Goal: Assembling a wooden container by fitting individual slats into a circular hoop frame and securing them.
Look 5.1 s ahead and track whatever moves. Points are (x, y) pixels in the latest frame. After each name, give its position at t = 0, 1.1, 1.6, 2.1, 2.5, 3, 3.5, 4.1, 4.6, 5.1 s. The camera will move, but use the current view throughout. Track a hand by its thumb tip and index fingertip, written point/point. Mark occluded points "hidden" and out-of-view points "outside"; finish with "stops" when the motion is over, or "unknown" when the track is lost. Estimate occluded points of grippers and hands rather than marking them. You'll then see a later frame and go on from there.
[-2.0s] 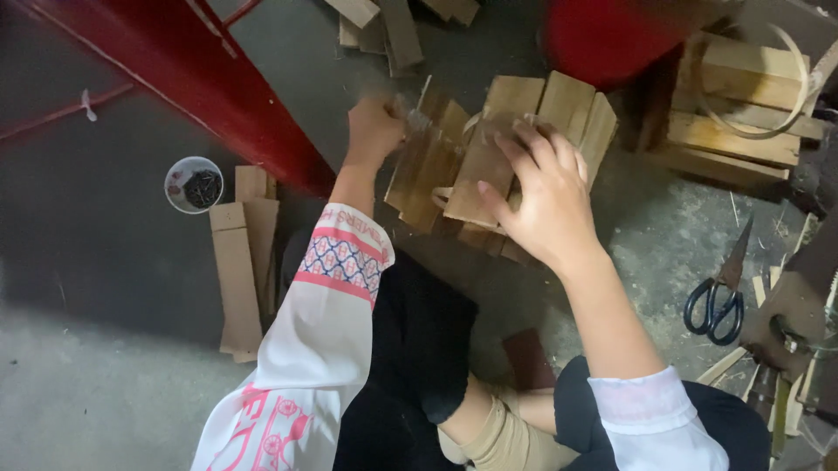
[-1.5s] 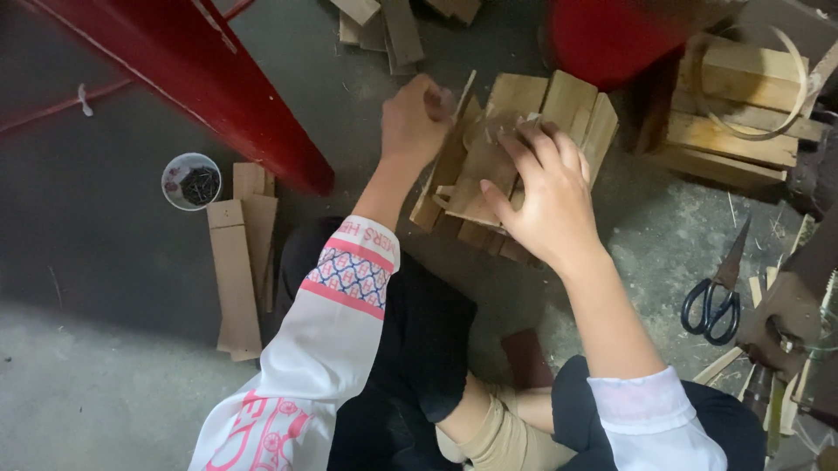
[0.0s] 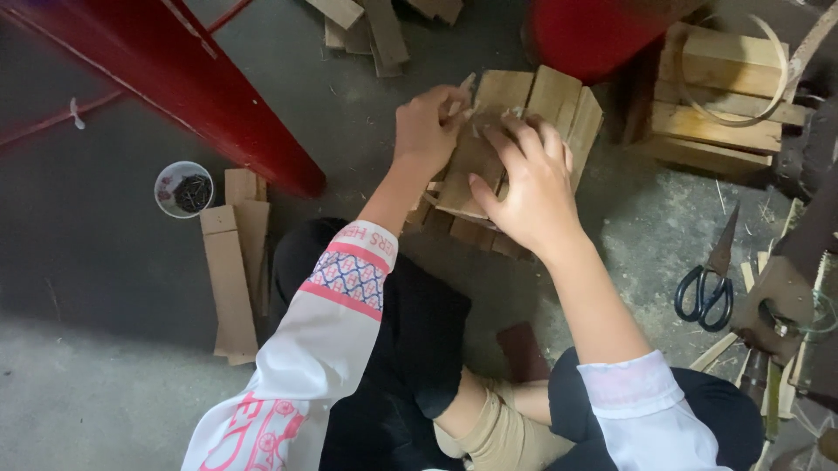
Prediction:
wooden slat bucket with hoops: (508, 157) (506, 155) (506, 154) (505, 156) (503, 162) (498, 166) (498, 167) (519, 171) (597, 170) (567, 208)
left hand: (457, 121)/(463, 101) (468, 116)/(465, 113) (471, 114)/(467, 117) (469, 117)/(467, 114) (465, 123)/(458, 116) (459, 131)/(452, 125) (453, 134)/(448, 128) (473, 137)/(469, 128) (520, 175)/(520, 157) (479, 242)/(479, 235)
right hand: (475, 185)/(486, 128) (469, 183)/(483, 128) (498, 168)/(504, 139) (560, 248)/(562, 243) (572, 159)/(550, 163) (579, 159)/(538, 166) (576, 160)/(537, 160) (604, 170)/(576, 160) (644, 215)/(653, 164) (620, 266)/(621, 217)

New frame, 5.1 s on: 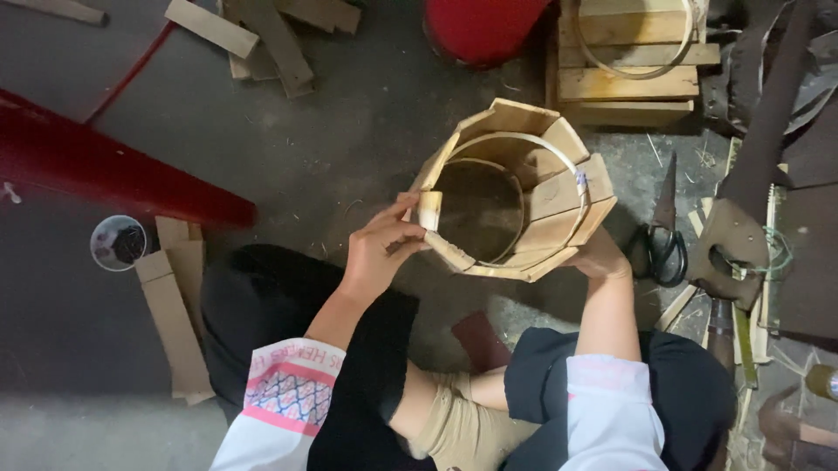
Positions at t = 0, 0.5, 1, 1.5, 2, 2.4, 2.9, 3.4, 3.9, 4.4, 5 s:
wooden slat bucket with hoops: (511, 190) (507, 189) (515, 189) (516, 191) (513, 202) (506, 199) (507, 203) (504, 209) (504, 207) (506, 208) (511, 211)
left hand: (423, 241)/(420, 234) (429, 245)/(425, 235) (434, 244)/(429, 235) (432, 246)/(429, 236) (432, 253)/(431, 243) (428, 253)/(425, 247) (426, 255)/(424, 247) (428, 256)/(426, 248) (428, 255)/(424, 246) (427, 253)/(424, 247) (427, 260)/(421, 259)
right hand: (579, 236)/(576, 186) (603, 226)/(569, 191) (624, 189)/(570, 182) (651, 207)/(594, 188) (589, 176)/(617, 155) (478, 209)/(480, 200) (460, 206)/(460, 202) (456, 184)/(459, 173) (435, 183)/(434, 192) (424, 178)/(434, 189) (422, 176)/(432, 189)

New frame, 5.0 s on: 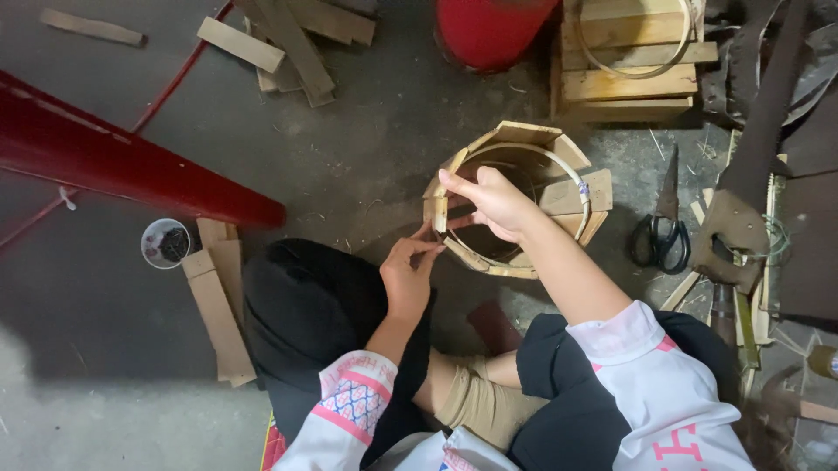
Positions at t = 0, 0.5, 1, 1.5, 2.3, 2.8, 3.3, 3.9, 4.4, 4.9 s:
wooden slat bucket with hoops: (517, 200) (518, 201) (517, 202) (514, 202) (516, 200) (513, 201) (509, 203) (510, 215) (509, 217) (505, 210)
left hand: (441, 248)/(435, 248) (444, 249)/(437, 251) (447, 252)/(414, 222) (444, 247)/(434, 220) (454, 227)/(445, 236) (449, 227)/(440, 236) (448, 230)/(438, 237) stops
right hand: (436, 168)/(444, 182) (432, 173)/(442, 182) (430, 176)/(440, 184) (427, 177)/(437, 186) (427, 177)/(442, 179) (423, 179)/(439, 178) (540, 160)/(559, 110) (521, 217)/(516, 221) (520, 233)/(524, 235) (597, 179)/(615, 147)

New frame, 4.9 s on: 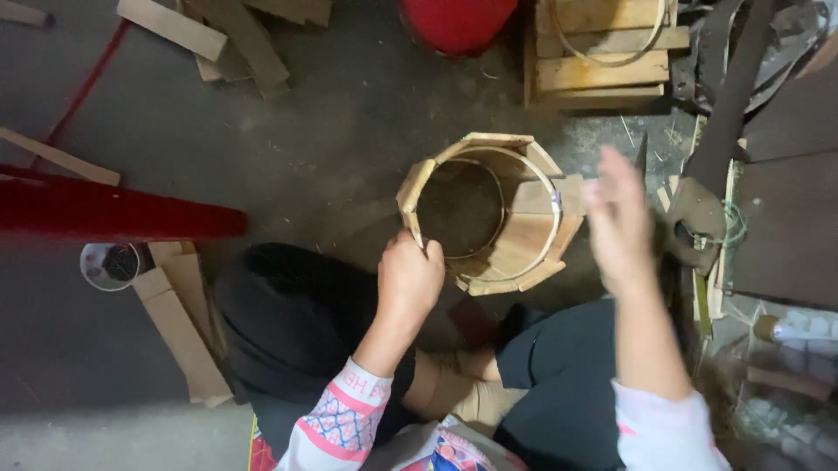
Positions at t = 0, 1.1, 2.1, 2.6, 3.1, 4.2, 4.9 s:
wooden slat bucket with hoops: (491, 213) (482, 214) (483, 206) (485, 208) (481, 202) (474, 231) (471, 295)
left hand: (428, 242)/(418, 241) (418, 237)/(414, 237) (421, 245)/(416, 250) (419, 244)/(418, 244) (418, 242)/(418, 249) (409, 263)/(412, 273) (408, 323)/(398, 324)
right hand: (589, 184)/(606, 148) (565, 218)/(573, 174) (466, 283)/(583, 236) (557, 238)/(596, 196) (544, 191)/(562, 159) (530, 208)/(530, 189) (527, 284)/(534, 261)

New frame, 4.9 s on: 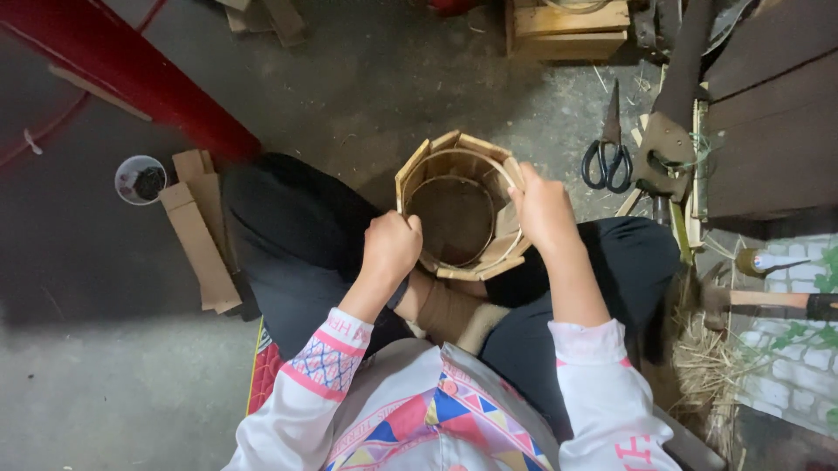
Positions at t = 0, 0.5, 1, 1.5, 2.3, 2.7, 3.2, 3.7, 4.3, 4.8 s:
wooden slat bucket with hoops: (465, 205) (466, 208) (469, 207) (478, 223) (471, 218) (477, 216) (475, 215) (473, 218) stops
right hand: (513, 193)/(520, 176) (498, 191)/(520, 152) (466, 171)/(468, 117) (439, 165)/(441, 166) (464, 166)/(438, 142) (460, 206)/(469, 191) (442, 163)/(435, 154) (442, 162)/(443, 152) (429, 163)/(432, 163) (422, 180)/(433, 180)

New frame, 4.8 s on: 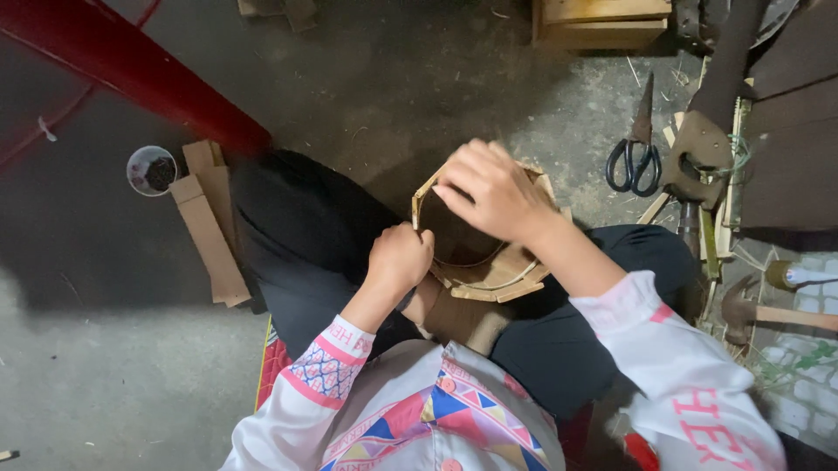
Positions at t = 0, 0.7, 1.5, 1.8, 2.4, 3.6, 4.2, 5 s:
left hand: (421, 235)/(414, 251) (430, 244)/(424, 251) (429, 243)/(424, 252) (431, 243)/(425, 253) (427, 239)/(420, 252) (430, 237)/(422, 250) (418, 240)/(423, 234) (419, 242)/(421, 250)
right hand: (435, 187)/(446, 187) (427, 227)/(433, 226) (446, 214)/(446, 212) (487, 243)/(486, 242) (521, 135)/(484, 160) (444, 297)/(439, 253) (447, 281)/(436, 252) (445, 271)/(439, 244)

